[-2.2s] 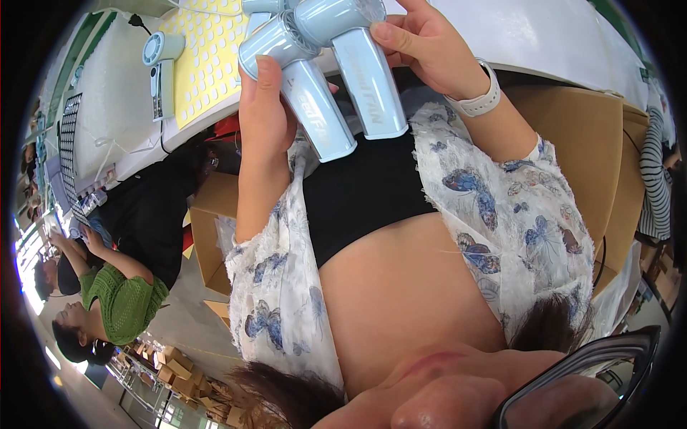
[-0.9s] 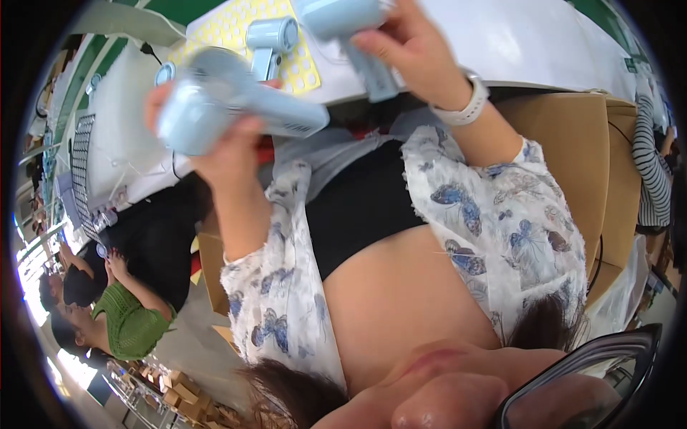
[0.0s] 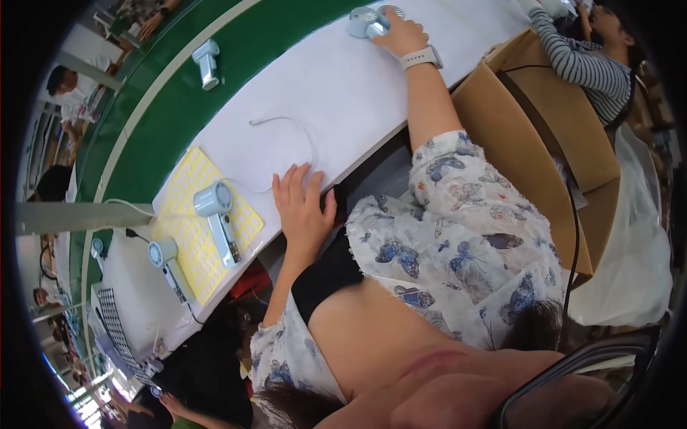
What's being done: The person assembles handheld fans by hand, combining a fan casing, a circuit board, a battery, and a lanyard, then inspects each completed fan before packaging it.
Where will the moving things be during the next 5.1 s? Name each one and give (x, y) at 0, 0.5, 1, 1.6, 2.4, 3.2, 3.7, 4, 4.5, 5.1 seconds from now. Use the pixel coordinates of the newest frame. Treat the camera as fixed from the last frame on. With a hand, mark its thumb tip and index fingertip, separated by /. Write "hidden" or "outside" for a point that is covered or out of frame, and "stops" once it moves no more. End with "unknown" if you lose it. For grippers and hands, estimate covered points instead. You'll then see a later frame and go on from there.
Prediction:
light blue handheld fan: (367, 24) (319, 78) stops
light blue handheld fan: (382, 18) (401, 20) stops
light blue handheld fan: (219, 220) (219, 220) (219, 220) (194, 239) (206, 261) (207, 269) (182, 274) (181, 275) (185, 273) (180, 285)
light blue handheld fan: (206, 62) (206, 62) (222, 37) (217, 104) (227, 214) (222, 232) (212, 230) (220, 229) (217, 231) (195, 237)
white charging cable: (312, 159) (312, 159) (312, 159) (312, 159) (312, 159) (304, 165) (296, 257) (294, 280) stops
left hand: (329, 195)/(323, 175) (275, 283)/(283, 259) (246, 303)/(246, 274) (229, 223)/(215, 218) (190, 278)/(227, 230) (187, 278)/(220, 234) (169, 287)/(184, 265) (158, 282)/(194, 241) (166, 284)/(199, 243) (163, 290)/(183, 247)
right hand: (380, 40)/(390, 13) (349, 9)/outside (246, 55)/(245, 41) (239, 93)/(235, 93) (462, 201)/(450, 263) (261, 113)/(254, 101) (267, 229)/(264, 227) (266, 260)/(283, 272) (266, 253)/(284, 267) (269, 248)/(289, 255)

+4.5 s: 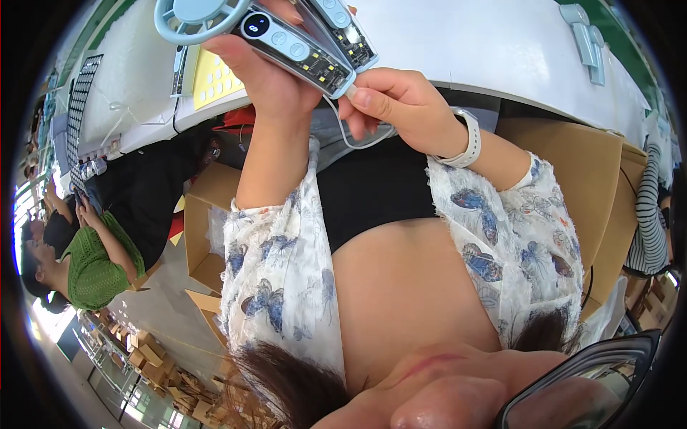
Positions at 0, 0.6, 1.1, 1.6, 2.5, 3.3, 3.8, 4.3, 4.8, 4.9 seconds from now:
light blue handheld fan: (255, 26) (229, 38) (240, 49) (241, 53) (350, 46) (319, 41) (324, 43) (328, 44) stops
light blue handheld fan: (336, 18) (289, 7) (293, 5) (293, 7) (388, 33) (407, 41) (400, 34) stops
white charging cable: (350, 145) (352, 147) (353, 146) (350, 144) (443, 23) stops
left hand: (189, 41)/(287, 17) (177, 50)/(262, 6) (178, 67)/(277, 21) (179, 76)/(275, 23) (316, 70)/(346, 24) (326, 56)/(334, 31) (331, 55)/(331, 31) (333, 61)/(339, 35) (338, 72)/(341, 35) (341, 75)/(340, 37)
right hand: (356, 89)/(353, 120) (365, 86)/(370, 112) (363, 80)/(359, 110) (359, 83)/(354, 108) (364, 50)/(345, 26) (402, 48)/(384, 21) (397, 46)/(383, 26) (400, 49)/(382, 25) (402, 52)/(383, 21) (401, 56)/(382, 25)

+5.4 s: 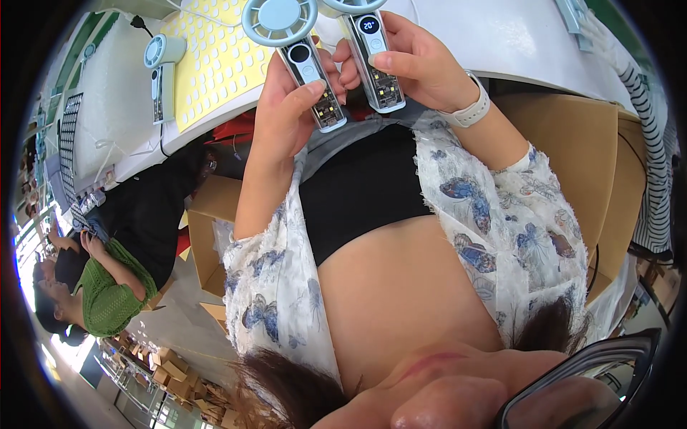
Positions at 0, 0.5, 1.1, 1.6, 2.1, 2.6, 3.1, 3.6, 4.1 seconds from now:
light blue handheld fan: (298, 54) (300, 57) (295, 64) (306, 52) (288, 77) (300, 83) (295, 90) (304, 86) (304, 85)
light blue handheld fan: (368, 29) (368, 32) (387, 32) (381, 32) (403, 47) (410, 68) (363, 60) (360, 64) (357, 64)
left hand: (318, 82)/(313, 42) (321, 86)/(317, 42) (323, 85)/(317, 50) (293, 66)/(321, 34) (334, 105)/(301, 42) (348, 113)/(266, 32) (266, 62)/(270, 40) (246, 58)/(299, 41) (247, 57)/(295, 36)
right hand: (376, 56)/(348, 21) (375, 60)/(352, 26) (416, 39)/(352, 25) (419, 12)/(357, 10) (421, 75)/(358, 46) (437, 114)/(357, 40) (381, 39)/outside (368, 51)/outside (372, 48)/outside

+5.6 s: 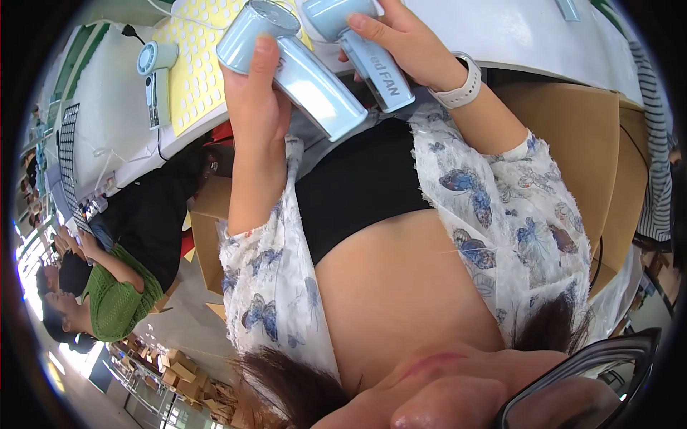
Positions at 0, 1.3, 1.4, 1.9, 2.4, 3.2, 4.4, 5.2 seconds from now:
light blue handheld fan: (290, 66) hidden hidden (576, 13) stops
light blue handheld fan: (360, 41) (590, 29) (595, 31) stops
light blue handheld fan: hidden hidden hidden hidden hidden outside outside (301, 5)
left hand: (262, 36)/(255, 20) (351, 52)/(335, 25) (348, 55)/(331, 30) (364, 54)/(346, 26) (362, 54)/(343, 27) (354, 51)/(337, 28) (337, 57)/(324, 38) outside

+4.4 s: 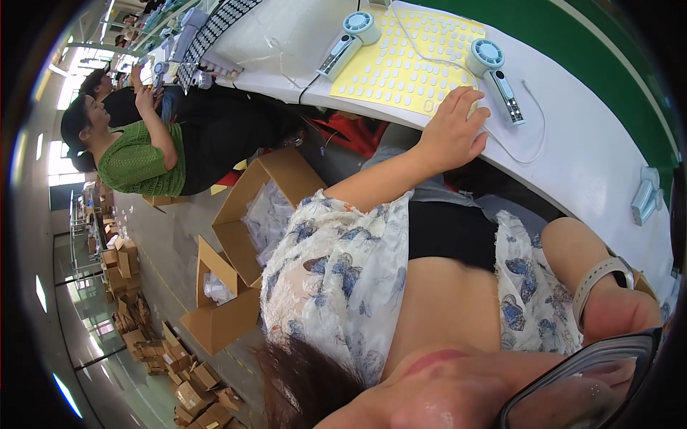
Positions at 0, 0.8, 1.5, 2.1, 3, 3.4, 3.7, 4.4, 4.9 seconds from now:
light blue handheld fan: (494, 77) (486, 82) (491, 80) (491, 96) (474, 93) (484, 101) (487, 103) (483, 96) (472, 86)
light blue handheld fan: hidden outside outside (454, 86) (429, 63) (439, 72) (449, 86) (442, 81) (430, 79)
white charging cable: (515, 159) (515, 159) (515, 159) (515, 159) (473, 187) (460, 189) stops
left hand: (483, 135)/(487, 117) outside outside (423, 74)/(474, 91) (397, 43)/(459, 62) (403, 50)/(469, 65) (418, 74)/(472, 85) (398, 63)/(466, 80) (407, 65)/(466, 75)

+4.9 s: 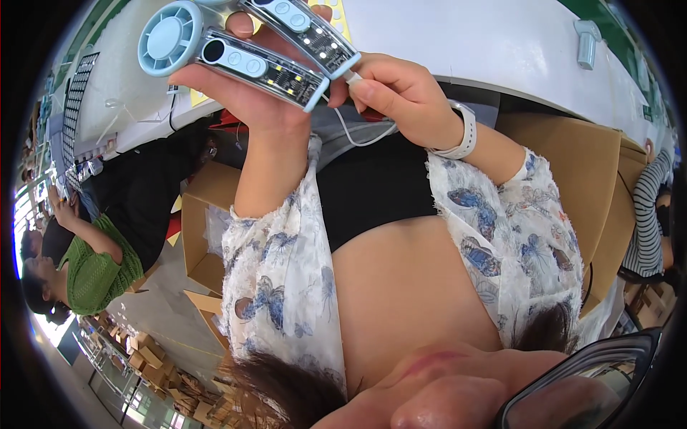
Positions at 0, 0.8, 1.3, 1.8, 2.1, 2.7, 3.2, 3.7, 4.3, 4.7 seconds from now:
light blue handheld fan: (292, 18) (300, 15) (222, 14) (358, 31) (388, 27) (397, 29) (396, 36) (385, 39) (391, 39) (393, 35)
light blue handheld fan: (217, 53) (240, 70) (196, 56) (309, 52) (296, 43) (301, 38) (311, 40) (311, 40) (311, 46) (312, 40)
white charging cable: (354, 144) (349, 148) (357, 139) (455, 21) stops
left hand: (176, 64)/(269, 12) (188, 99)/(286, 30) (161, 95)/(212, 16) (279, 72)/(332, 48) (303, 65)/(325, 33) (320, 49)/(320, 14) (325, 55)/(333, 22) (321, 57)/(335, 28) (321, 62)/(340, 31) (325, 64)/(338, 28)
right hand: (359, 91)/(367, 114) (365, 89)/(352, 107) (371, 76)/(367, 91) (373, 32)/(361, 23) (384, 54)/(366, 42) (407, 34)/(380, 21) (397, 48)/(377, 30) (389, 52)/(369, 34) (393, 51)/(374, 36) (397, 50)/(374, 33)

